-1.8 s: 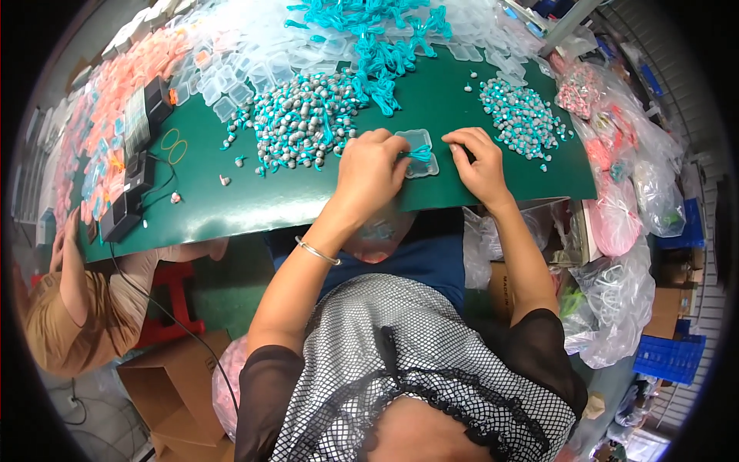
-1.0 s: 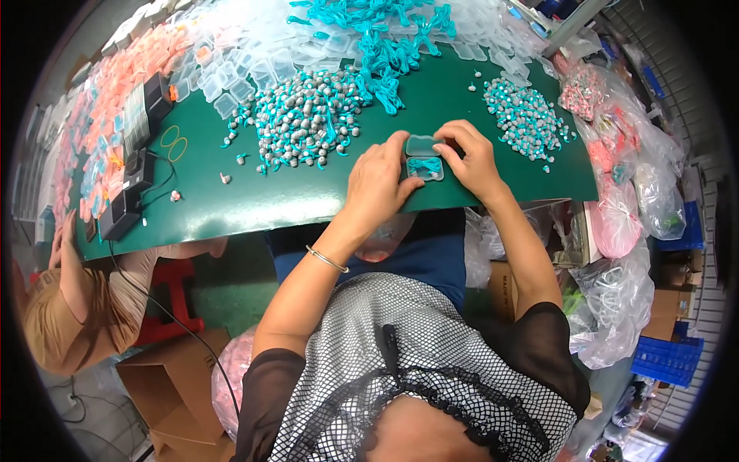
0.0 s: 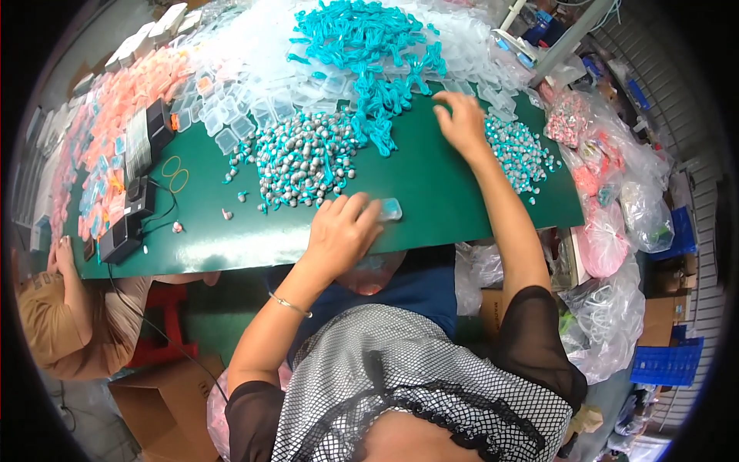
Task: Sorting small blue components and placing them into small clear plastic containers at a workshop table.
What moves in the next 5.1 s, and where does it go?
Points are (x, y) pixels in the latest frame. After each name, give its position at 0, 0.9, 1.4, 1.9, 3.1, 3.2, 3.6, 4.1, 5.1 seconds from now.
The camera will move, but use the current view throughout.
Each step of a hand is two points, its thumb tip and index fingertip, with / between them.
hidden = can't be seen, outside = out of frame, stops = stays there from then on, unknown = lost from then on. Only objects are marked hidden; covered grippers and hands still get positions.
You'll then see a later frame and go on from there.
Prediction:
left hand: (378, 228)/(378, 204) (366, 183)/(364, 183) (367, 185)/(369, 176) (417, 189)/(416, 182) (411, 193)/(407, 168) (410, 194)/(409, 166) (412, 193)/(405, 147) (412, 193)/(408, 167) (417, 183)/(410, 172)
right hand: (430, 113)/(433, 99) (449, 159)/(446, 154) (447, 146)/(447, 139) (429, 189)/(428, 183) (427, 178)/(421, 169) (431, 171)/(423, 159) (428, 161)/(427, 148) (432, 191)/(431, 169) (430, 185)/(427, 167)

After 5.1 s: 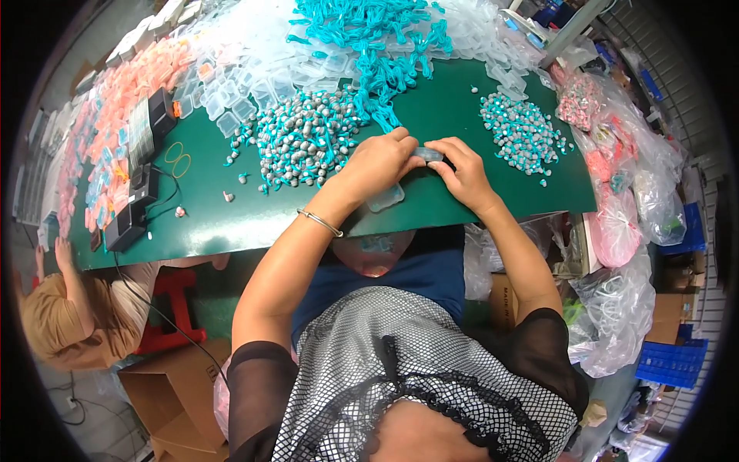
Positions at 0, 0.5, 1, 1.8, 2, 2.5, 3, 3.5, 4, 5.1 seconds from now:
clear plastic case: (386, 198) (386, 198) (282, 168) (166, 143) hidden hidden hidden hidden hidden hidden
clear plastic case: (427, 155) (429, 161) (413, 174) (164, 136) hidden hidden hidden hidden hidden hidden
clear plastic case: hidden hidden hidden hidden hidden hidden hidden hidden (386, 109) (404, 177)
left hand: (419, 162)/(412, 150) (423, 167)/(408, 158) (411, 203)/(405, 148) (178, 146)/(168, 137) (130, 144)/(122, 148) (87, 161)/(83, 169) (291, 171)/(287, 152) (329, 169)/(327, 159) (334, 172)/(331, 160) (360, 190)/(359, 183)
right hand: (433, 164)/(429, 145) (431, 170)/(430, 154) (426, 182)/(418, 162) (440, 165)/(432, 153) (447, 166)/(440, 157) (435, 170)/(430, 160) (322, 84)/(314, 68) (307, 86)/(309, 75) (406, 123)/(407, 113) (414, 206)/(408, 199)

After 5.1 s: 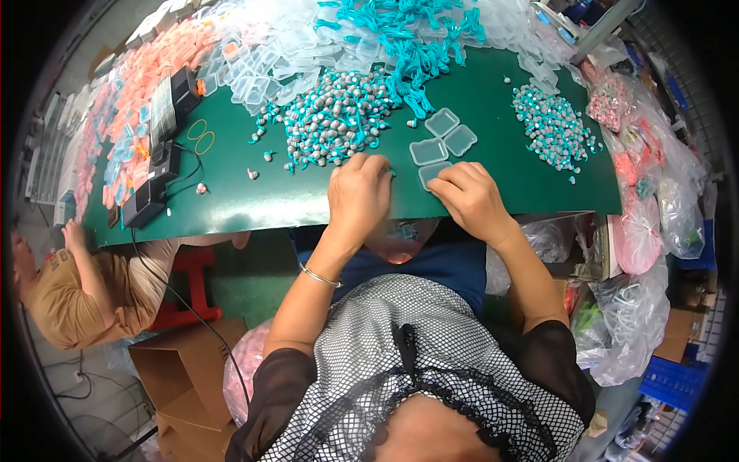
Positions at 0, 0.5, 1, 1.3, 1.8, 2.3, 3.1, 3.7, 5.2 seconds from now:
clear plastic case: (432, 163) (428, 161) (428, 161) (428, 161) (427, 162) (426, 167) (423, 168) (432, 176) (404, 190)
teal cord bundle: hidden hidden hidden hidden hidden (416, 103) (427, 173) hidden (404, 189)
teal and gray earplug: (391, 173) (397, 175) (400, 175) (420, 177) (422, 180) (422, 180) hidden hidden hidden
left hand: (385, 175)/(384, 167) (392, 176)/(391, 169) (395, 178)/(393, 170) (415, 179)/(411, 171) (426, 186)/(416, 166) (422, 196)/(415, 163) (421, 197)/(411, 167) (423, 186)/(419, 165) (361, 167)/(363, 161)
right hand: (440, 193)/(434, 186) (518, 122)/(521, 117) (519, 115)/(518, 116) (458, 179)/(456, 174) (448, 150)/(443, 146) (425, 113)/(430, 112) (437, 152)/(430, 138) (437, 188)/(435, 166) (512, 101)/(510, 100)

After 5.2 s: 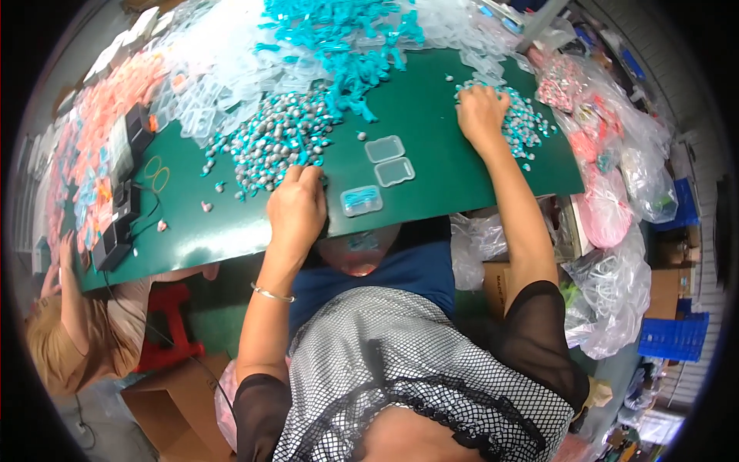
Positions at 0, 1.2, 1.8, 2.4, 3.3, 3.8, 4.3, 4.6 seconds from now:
clear plastic case: (389, 161) (389, 161) (389, 160) (381, 167) (383, 169) (381, 175) stops
teal cord bundle: hidden hidden (370, 111) (389, 170) (388, 174) stops
teal and gray earplug: hidden (418, 158) (401, 172) hidden hidden hidden hidden hidden
left hand: (317, 182)/(318, 177) (388, 174)/(386, 167) (395, 186)/(384, 161) (383, 193)/(373, 166) (385, 194)/(371, 168) (378, 189)/(363, 165) (375, 192)/(369, 172) (372, 191)/(368, 176)
right hand: (466, 99)/(464, 99) (421, 159)/(422, 152) (384, 122)/(387, 115) (408, 169)/(400, 162) (396, 152)/(389, 141) (405, 166)/(402, 156) (404, 176)/(402, 165) (400, 186)/(401, 173)

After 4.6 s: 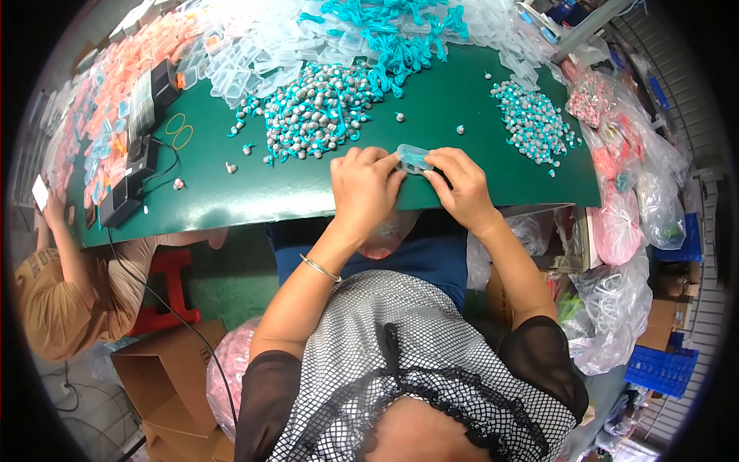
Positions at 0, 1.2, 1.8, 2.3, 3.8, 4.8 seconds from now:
clear plastic case: (415, 159) (407, 166) (410, 173) (409, 169) (397, 174) hidden
teal cord bundle: (416, 161) hidden (412, 174) (411, 170) (397, 174) hidden
left hand: (400, 174)/(398, 159) (395, 178)/(395, 156) (402, 190)/(401, 161) (401, 188)/(401, 161) (395, 130)/(395, 125) (431, 157)/(426, 147)
right hand: (429, 172)/(432, 160) (405, 98)/(402, 88) (374, 63)/(368, 52) (373, 62)/(359, 50) (429, 155)/(440, 153) (448, 157)/(448, 152)

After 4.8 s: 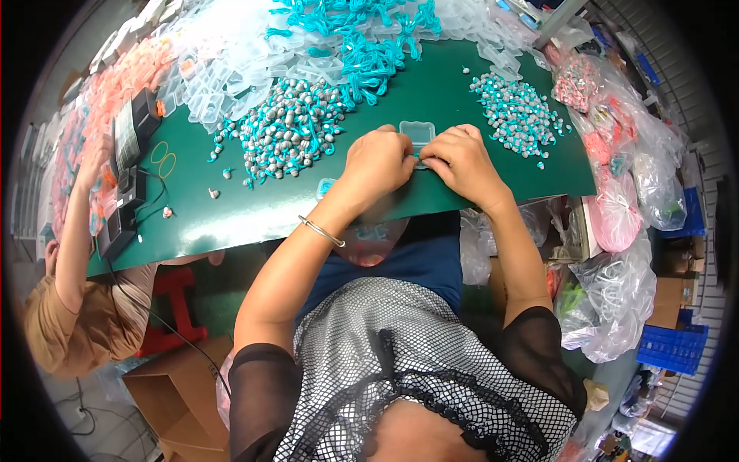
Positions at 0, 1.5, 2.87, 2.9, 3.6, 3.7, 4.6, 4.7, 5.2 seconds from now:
clear plastic case: (418, 142) (418, 141) (421, 149) (421, 149) (416, 152) (415, 153) (419, 143) (418, 143) (372, 196)
teal cord bundle: hidden (422, 135) (418, 154) (419, 154) (416, 152) (415, 153) hidden hidden hidden
left hand: (411, 162)/(406, 152) (411, 167)/(405, 142) (409, 168)/(402, 146) (410, 168)/(403, 146) (407, 165)/(398, 141) (405, 165)/(395, 143) (402, 149)/(406, 131) (402, 153)/(402, 134) (385, 222)/(361, 158)
right hand: (428, 160)/(428, 155) (439, 141)/(437, 131) (433, 137)/(431, 126) (434, 137)/(431, 128) (436, 152)/(431, 141) (434, 155)/(429, 145) (421, 152)/(422, 133) (420, 153)/(419, 132) (382, 194)/(369, 170)

